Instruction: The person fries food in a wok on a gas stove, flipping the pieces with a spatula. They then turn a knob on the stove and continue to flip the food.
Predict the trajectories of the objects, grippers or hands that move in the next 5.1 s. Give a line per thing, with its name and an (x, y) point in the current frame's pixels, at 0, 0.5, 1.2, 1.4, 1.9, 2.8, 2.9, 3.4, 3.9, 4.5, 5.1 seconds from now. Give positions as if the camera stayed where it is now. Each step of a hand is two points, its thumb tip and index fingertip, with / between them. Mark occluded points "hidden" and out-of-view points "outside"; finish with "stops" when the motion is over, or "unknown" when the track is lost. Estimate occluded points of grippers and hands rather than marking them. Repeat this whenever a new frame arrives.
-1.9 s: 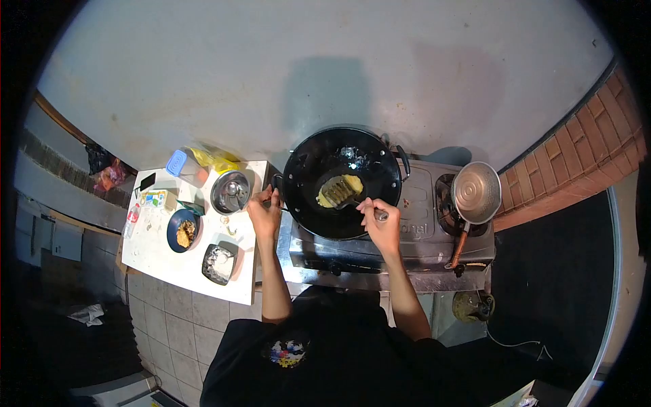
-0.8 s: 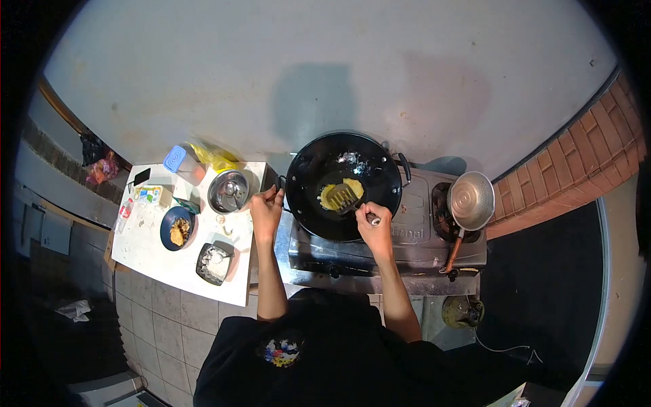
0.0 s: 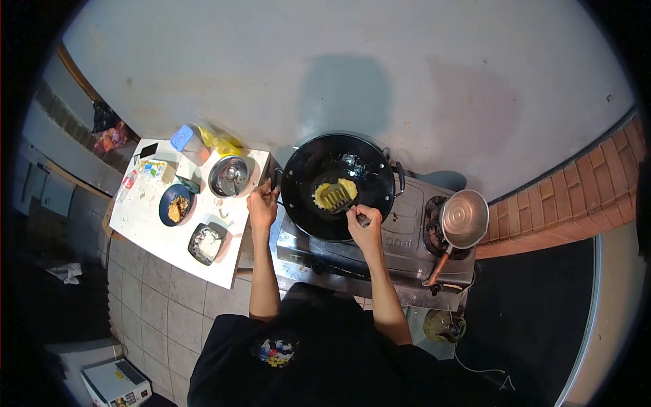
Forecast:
right hand: (351, 208)/(357, 218) (352, 207)/(357, 218) (361, 206)/(357, 211) (370, 210)/(363, 215) (358, 212)/(357, 220) (364, 208)/(357, 218) (362, 208)/(356, 217) (362, 204)/(356, 212) (367, 202)/(360, 211) (371, 196)/(367, 206) (368, 198)/(369, 207)

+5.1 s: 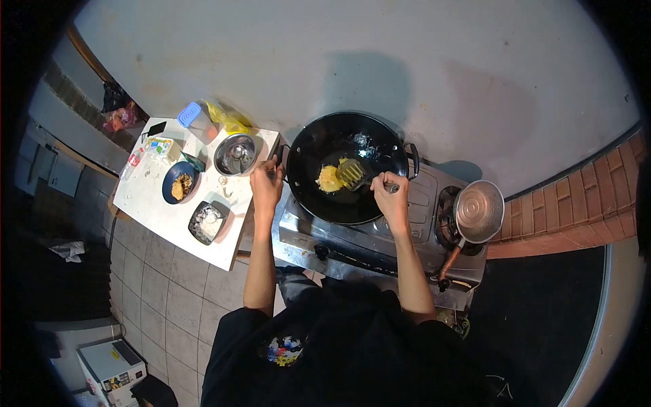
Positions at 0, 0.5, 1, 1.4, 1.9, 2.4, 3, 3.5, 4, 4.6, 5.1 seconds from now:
slotted spatula: (364, 180) (365, 180) (370, 178) (384, 176) (373, 179) (372, 178) (379, 178) (367, 175) (368, 173) (370, 176) (352, 187)
right hand: (377, 178)/(378, 187) (377, 177)/(377, 187) (391, 176)/(384, 185) (398, 176)/(392, 182) (384, 169)/(387, 180) (381, 171)/(385, 179) (391, 169)/(394, 181) (380, 167)/(383, 176) (379, 167)/(382, 174) (386, 171)/(384, 182) (372, 182)/(367, 192)

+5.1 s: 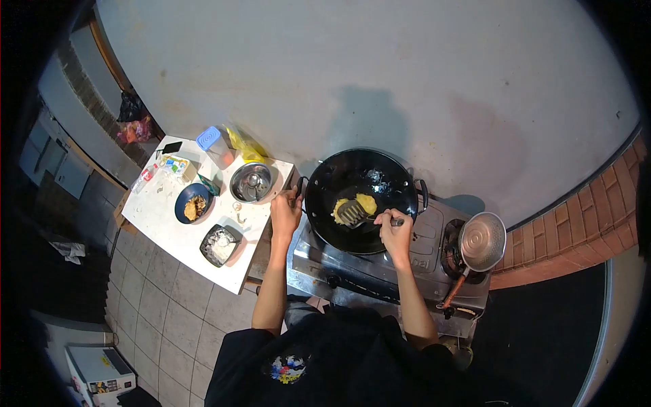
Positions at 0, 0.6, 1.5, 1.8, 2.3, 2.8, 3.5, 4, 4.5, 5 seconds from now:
slotted spatula: (366, 218) (365, 220) (365, 222) (369, 223) (383, 221) (385, 221) (389, 220) (376, 221) (372, 212) (379, 218)
right hand: (385, 214)/(380, 223) (383, 214)/(379, 225) (381, 217)/(377, 227) (385, 222)/(379, 230) (397, 215)/(392, 225) (393, 216)/(395, 224) (397, 218)/(399, 219) (385, 218)/(385, 220) (379, 214)/(380, 215) (384, 218)/(387, 218)

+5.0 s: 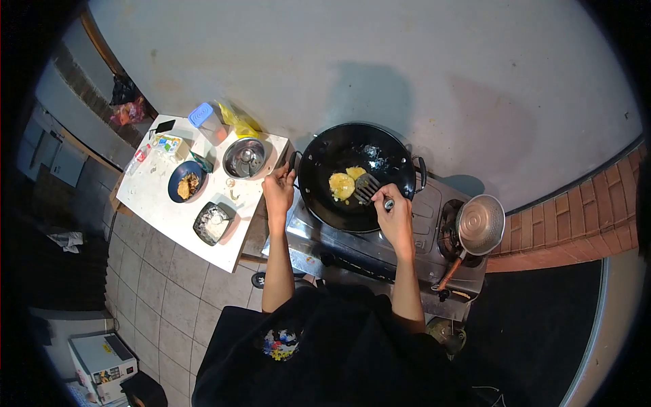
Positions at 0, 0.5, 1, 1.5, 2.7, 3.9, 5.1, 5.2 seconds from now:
slotted spatula: (373, 194) (389, 195) (359, 197) (359, 202) (370, 194) (391, 184) (382, 187) (386, 187)
right hand: (379, 195)/(382, 195) (399, 196)/(398, 201) (384, 187)/(375, 200) (387, 190)/(378, 205) (393, 177)/(387, 192) (403, 178)/(398, 188) (396, 173)/(394, 189) (404, 173)/(398, 190)

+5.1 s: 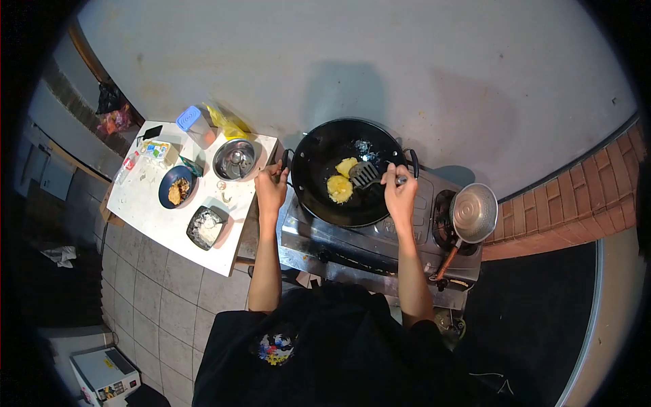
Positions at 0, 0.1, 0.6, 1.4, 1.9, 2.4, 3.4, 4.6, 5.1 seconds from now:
slotted spatula: (376, 179) (380, 179) (363, 180) (365, 182) (375, 183) (365, 178) (365, 179) (361, 189) (352, 185)
round yellow fritter: (339, 188) (339, 188) (339, 188) (339, 188) (339, 188) (339, 188) (339, 188) (330, 182) (323, 170)
right hand: (390, 165)/(388, 181) (397, 164)/(392, 181) (372, 168)/(372, 185) (377, 177)/(378, 189) (393, 176)/(387, 192) (376, 179)/(371, 187) (371, 180)/(373, 189) (379, 172)/(377, 186) (372, 176)/(365, 185)

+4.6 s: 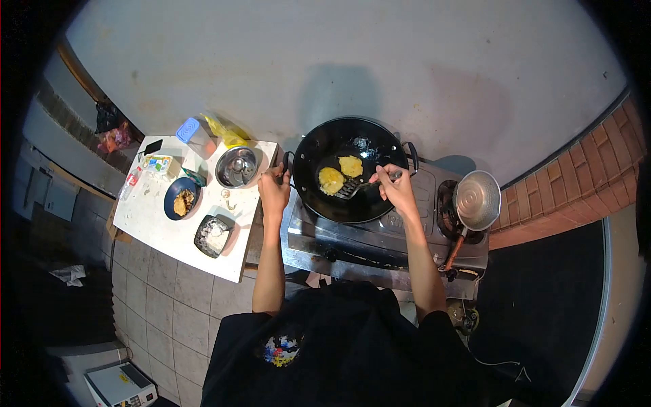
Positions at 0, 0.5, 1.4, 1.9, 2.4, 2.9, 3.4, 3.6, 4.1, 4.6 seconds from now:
slotted spatula: (362, 184) (353, 182) (349, 170) (348, 170) (353, 171) (368, 186) (369, 185) (365, 182) (364, 181) (382, 173)
round yellow fritter: (331, 180) (323, 170) (322, 157) (321, 155) (322, 159) (344, 180) (349, 185) (347, 186) (340, 191) (340, 191)
right hand: (378, 167)/(377, 180) (372, 171)/(365, 180) (367, 165)/(359, 174) (365, 163)/(357, 173) (367, 168)/(361, 179) (373, 183)/(376, 190) (370, 193)/(376, 192) (368, 196)/(371, 193) (370, 198)/(369, 192) (390, 181)/(390, 181)

